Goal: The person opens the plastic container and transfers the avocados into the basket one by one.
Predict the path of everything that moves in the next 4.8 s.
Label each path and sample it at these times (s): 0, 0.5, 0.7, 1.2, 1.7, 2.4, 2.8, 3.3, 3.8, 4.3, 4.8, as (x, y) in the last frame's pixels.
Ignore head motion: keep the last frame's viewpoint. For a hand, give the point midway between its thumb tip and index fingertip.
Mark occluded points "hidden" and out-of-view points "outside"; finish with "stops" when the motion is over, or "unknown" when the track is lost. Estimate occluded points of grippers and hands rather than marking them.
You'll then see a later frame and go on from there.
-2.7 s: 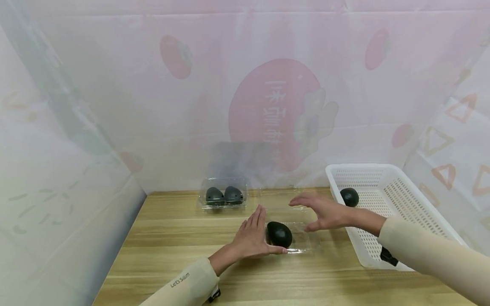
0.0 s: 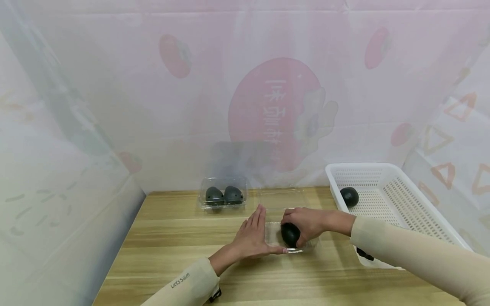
dark green avocado: (290, 234) (287, 234) (286, 235) (286, 235) (286, 235) (288, 233) (287, 229) (287, 224) (290, 219) (295, 214) (303, 208)
right hand: (282, 236) (279, 236) (278, 237) (279, 239) (279, 239) (280, 237) (277, 233) (276, 228) (277, 223) (281, 219) (287, 213)

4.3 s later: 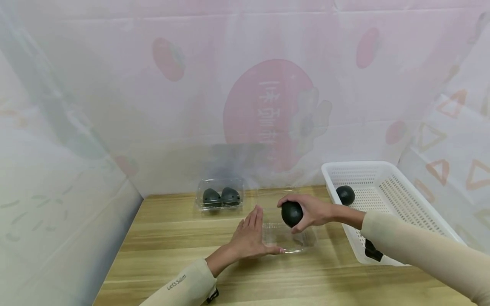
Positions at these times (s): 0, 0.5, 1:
dark green avocado: (292, 213) (299, 207) (308, 198)
right hand: (278, 219) (284, 212) (291, 203)

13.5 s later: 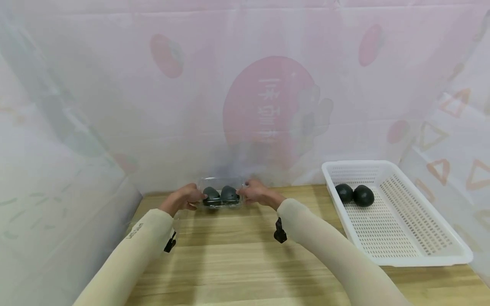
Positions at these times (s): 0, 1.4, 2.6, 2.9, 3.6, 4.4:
clear plastic container with two avocados: (220, 195) (239, 203) (263, 222) stops
left hand: (199, 196) (215, 202) (235, 219) (236, 222) (240, 215) (280, 231)
right hand: (234, 187) (253, 195) (281, 213) (281, 218) (281, 222) (290, 243)

